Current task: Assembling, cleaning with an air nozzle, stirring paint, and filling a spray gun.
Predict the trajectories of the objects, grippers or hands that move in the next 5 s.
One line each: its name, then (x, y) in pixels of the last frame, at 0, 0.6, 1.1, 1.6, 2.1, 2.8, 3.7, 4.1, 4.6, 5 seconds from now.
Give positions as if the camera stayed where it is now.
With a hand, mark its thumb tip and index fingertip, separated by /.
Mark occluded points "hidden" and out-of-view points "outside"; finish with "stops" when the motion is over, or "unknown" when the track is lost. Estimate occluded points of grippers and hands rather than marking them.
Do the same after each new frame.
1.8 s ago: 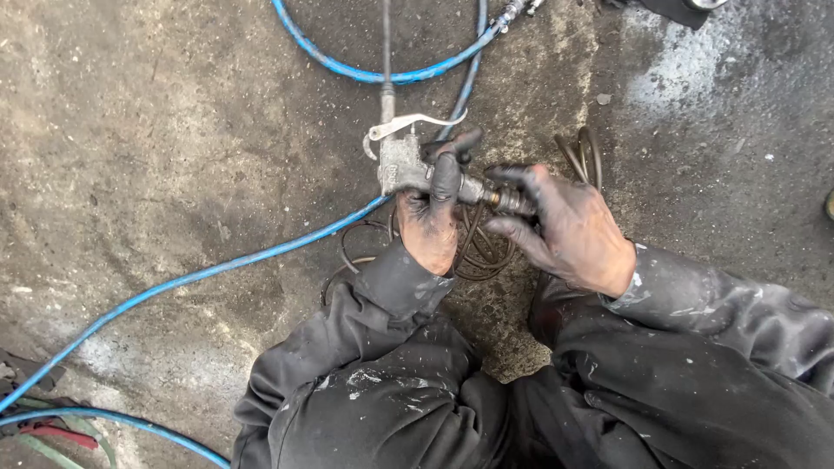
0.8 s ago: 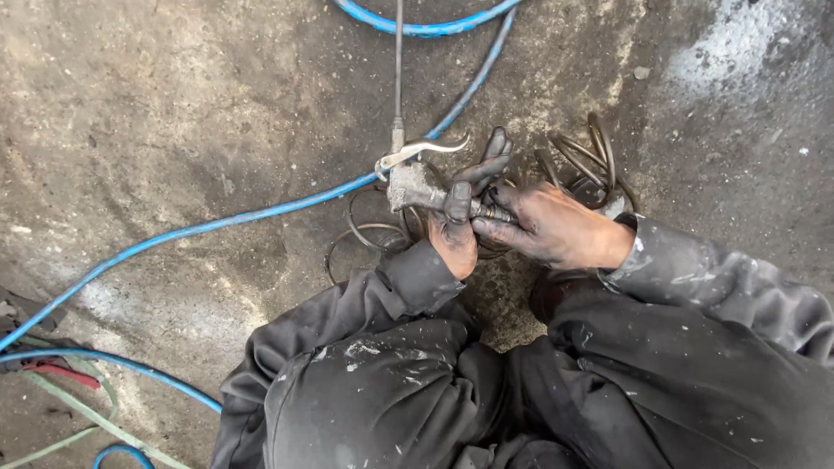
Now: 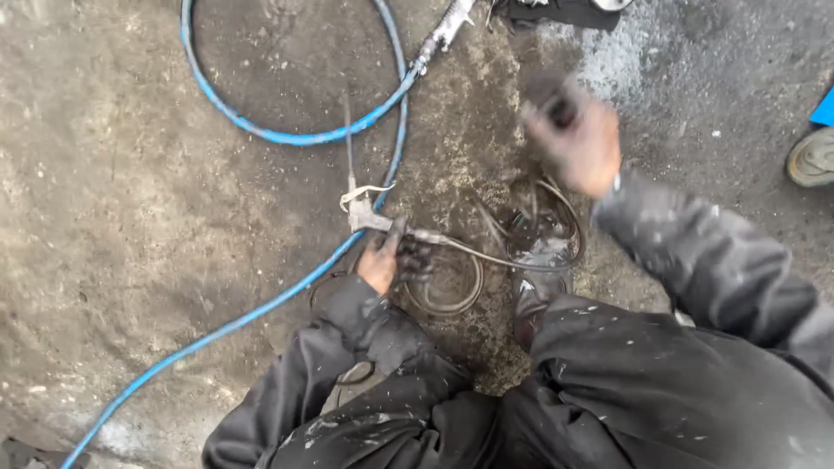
long-nozzle air blow gun: (364, 212) (426, 207) stops
silver spray gun body: (456, 16) (507, 18) (519, 51) (491, 63) (493, 71) (514, 66) (451, 140) (441, 130) (491, 124) (495, 118)
metal paint cup: hidden outside outside outside (603, 15) (649, 21) (471, 91) (467, 83) (440, 58) (455, 54)
brown coiled air hose: (450, 276) (439, 308) stops
blue air hose: (306, 138) (250, 154) (248, 225) (234, 244) (230, 248) (237, 243) (218, 193) stops
left hand: (399, 224)/(413, 228) (463, 97)/(445, 47) (503, 116)/(493, 139) (482, 128)/(452, 126) (475, 140)/(462, 136) (482, 141)/(476, 153) (412, 98)/(383, 74) (448, 132)/(457, 8) (479, 83)/(504, 77) (457, 103)/(497, 77)
right hand: (523, 108)/(534, 93) (559, 32)/(565, 45) (586, 48)/(571, 76) (543, 75)/(597, 29) (566, 78)/(570, 64) (560, 86)/(565, 94) (511, 141)/(514, 135) (489, 145)/(563, 93) (524, 121)/(532, 93) (525, 116)/(532, 119)

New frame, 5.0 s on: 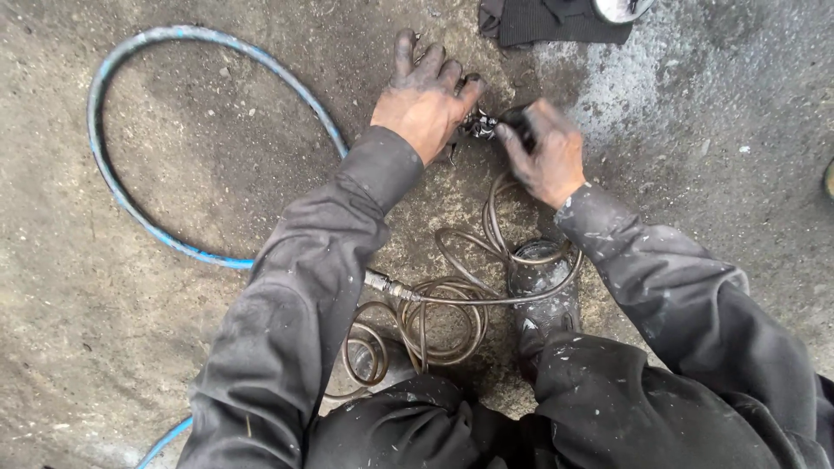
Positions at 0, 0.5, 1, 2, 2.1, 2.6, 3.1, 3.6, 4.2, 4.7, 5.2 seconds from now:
long-nozzle air blow gun: (373, 279) (373, 279) (373, 279) (373, 279) (373, 279) (393, 228) (561, 161) (495, 315) (306, 407) (343, 373) (254, 429)
silver spray gun body: (472, 125) (473, 117) (478, 124) (433, 62) stops
metal paint cup: (424, 63) (429, 66) (433, 67) (234, 138) (224, 141) (155, 156) (164, 162) (203, 145) (225, 138) (215, 160) (177, 188)
brown coiled air hose: (443, 320) (443, 320) (443, 320) (436, 292) (441, 286) (469, 294) (423, 282) (407, 289) (390, 327) (390, 324) (387, 346)
left hand: (433, 112)/(471, 80) (432, 133)/(470, 68) (435, 110)/(481, 75) (248, 146)/(191, 106) (236, 146)/(179, 112) (168, 162)/(80, 143) (195, 166)/(94, 136) (235, 151)/(145, 122) (189, 174)/(162, 120) (188, 188)/(155, 127) (203, 210)/(130, 149)
right hand: (502, 119)/(511, 120) (499, 120)/(498, 106) (512, 110)/(508, 80) (417, 244)/(417, 234) (409, 277)/(438, 251) (471, 238)/(417, 152) (585, 138)/(566, 101) (568, 226)/(548, 148) (465, 225)/(451, 201) (482, 243)/(452, 180) (405, 236)/(369, 196)

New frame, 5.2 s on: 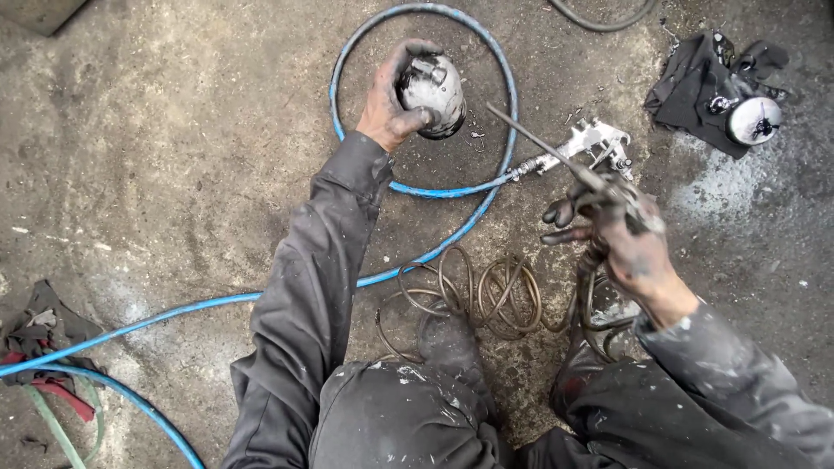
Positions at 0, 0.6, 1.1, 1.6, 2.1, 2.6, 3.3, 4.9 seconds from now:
long-nozzle air blow gun: (615, 195) (606, 177) (605, 166) (609, 165) (612, 201) (761, 268) (772, 336) (711, 245)
silver spray gun body: (594, 138) (594, 138) (594, 138) (594, 138) (594, 138) (594, 138) (605, 156) (533, 109)
metal paint cup: (433, 94) (430, 81) (440, 83) (449, 85) (466, 78) (408, 92) (372, 168) (372, 168)
brown coiled air hose: (508, 296) (505, 294) (508, 294) (508, 291) (512, 293) (508, 283) (525, 318) (538, 323)
blue air hose: (433, 193) (433, 193) (433, 193) (433, 193) (433, 193) (433, 193) (371, 180) (289, 276)
left hand: (440, 118)/(433, 50) (441, 106)/(429, 34) (440, 111)/(442, 44) (453, 115)/(454, 48) (462, 105)/(451, 38) (373, 57)/(371, 86) (536, 198)/(532, 156) (495, 189)/(489, 165)
right hand: (610, 204)/(573, 174) (588, 183)/(565, 171) (601, 165)/(567, 160) (594, 166)/(577, 180) (589, 217)/(578, 216) (730, 277)/(724, 282) (755, 332)/(701, 314) (702, 236)/(647, 236)

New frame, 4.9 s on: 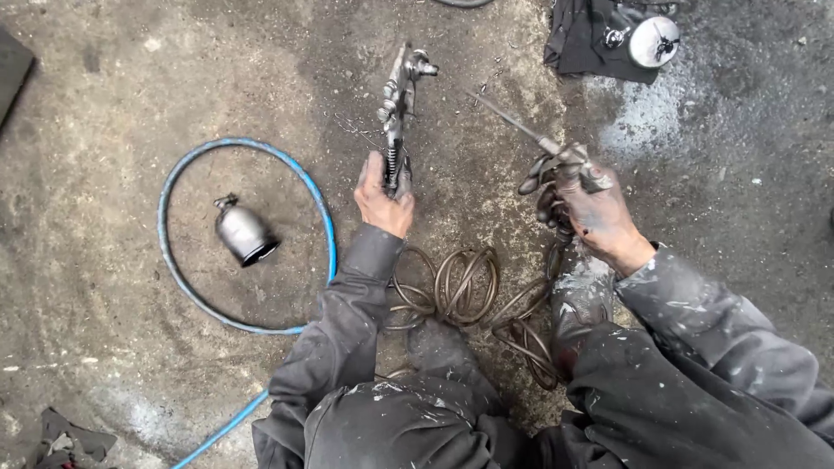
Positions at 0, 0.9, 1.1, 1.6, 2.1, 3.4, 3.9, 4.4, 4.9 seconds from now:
long-nozzle air blow gun: (573, 162) (607, 169) (610, 167) (593, 181) (604, 169) (585, 140) (593, 130) (595, 184) (559, 174)
silver spray gun body: (401, 91) (404, 79) (383, 80) (377, 90) (388, 80) (402, 91) (381, 78) (348, 95) (375, 111)
brown coiled air hose: (465, 287) (464, 276) (459, 264) (455, 266) (458, 271) (458, 263) (463, 244) (459, 263) (446, 261)
blue air hose: (235, 323) (238, 297) (229, 293) (226, 294) (226, 279) (223, 268) (259, 228) (215, 265) (210, 287)
left hand: (399, 176)/(384, 156) (407, 166)/(383, 148) (385, 169)/(374, 152) (385, 178)/(369, 160) (391, 169)/(378, 158) (391, 174)/(374, 162) (371, 168)/(350, 144) (362, 177)/(364, 183) (369, 196)/(356, 174)
right hand: (570, 155)/(536, 172) (617, 173)/(558, 143) (608, 181)/(577, 155) (584, 193)/(563, 188) (604, 172)/(602, 177) (574, 134)/(568, 159) (609, 137)/(557, 133) (584, 196)/(579, 195) (548, 181)/(552, 203)

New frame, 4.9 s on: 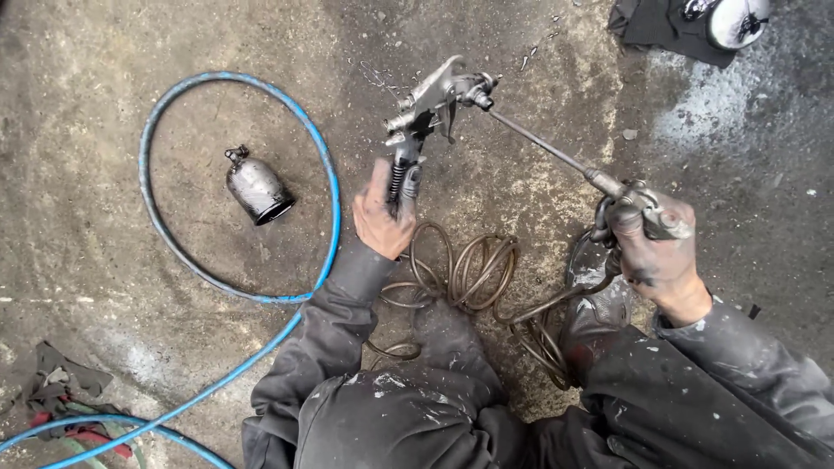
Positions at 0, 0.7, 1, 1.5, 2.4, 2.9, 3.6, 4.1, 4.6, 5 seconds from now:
long-nozzle air blow gun: (633, 199) (620, 191) (634, 202) (628, 207) (621, 214) (619, 222) (616, 233) (633, 226) (670, 217) (609, 172)
silver spray gun body: (430, 99) (421, 101) (395, 106) (394, 115) (406, 126) (412, 131) (423, 142) (418, 142) (428, 143) (484, 154)
brown coiled air hose: (482, 272) (483, 281) (485, 279) (487, 277) (487, 275) (487, 270) (494, 266) (491, 271) (492, 265) (508, 254)
blue air hose: (228, 289) (231, 296) (229, 299) (231, 294) (224, 290) (221, 290) (223, 290) (221, 287) (214, 276) (229, 260)
left hand: (404, 183)/(393, 158) (401, 185)/(390, 162) (380, 169)/(386, 184) (376, 169)/(385, 185) (382, 175)/(387, 196) (386, 182)/(388, 200) (399, 191)/(406, 199) (389, 189)/(388, 206) (398, 189)/(400, 206) (436, 199)/(449, 208)
right hand: (619, 208)/(615, 228) (598, 197)/(589, 213) (624, 213)/(602, 206) (611, 224)/(592, 214) (606, 230)/(584, 221) (600, 238)/(585, 235) (591, 251)/(600, 237) (624, 259)/(607, 242) (636, 244)/(627, 214) (541, 205)/(563, 161)

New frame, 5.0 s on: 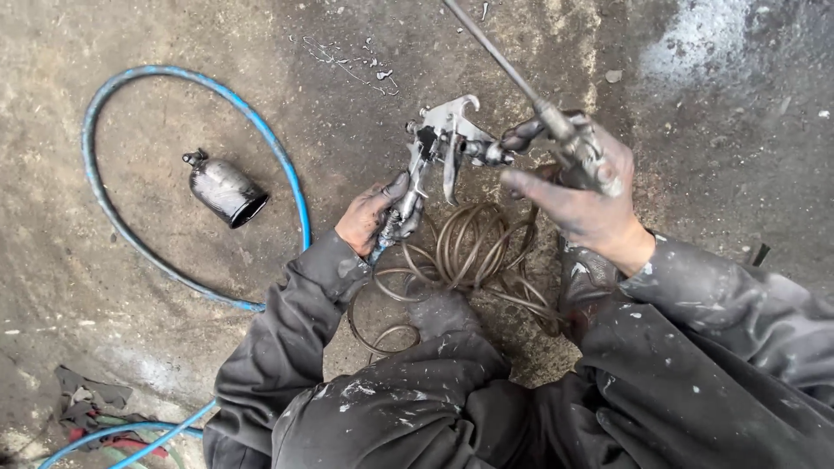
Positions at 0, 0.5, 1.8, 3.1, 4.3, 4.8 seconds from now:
long-nozzle air blow gun: (577, 143) (574, 134) (612, 152) (612, 149) (606, 150) (605, 141)
silver spray gun body: (443, 133) (452, 126) (345, 114) (345, 117) (327, 118) (338, 118)
blue air hose: (189, 287) (203, 288) (193, 309) stops
left hand: (403, 185)/(419, 191) (470, 192)/(427, 155) (372, 162)/(345, 158) (371, 169)/(346, 152) (352, 162)/(331, 163) (356, 169)/(335, 157)
right hand: (507, 188)/(525, 137) (517, 160)/(519, 122) (610, 176)/(574, 159) (614, 171)/(577, 166) (604, 169)/(575, 170) (596, 150)/(613, 180)

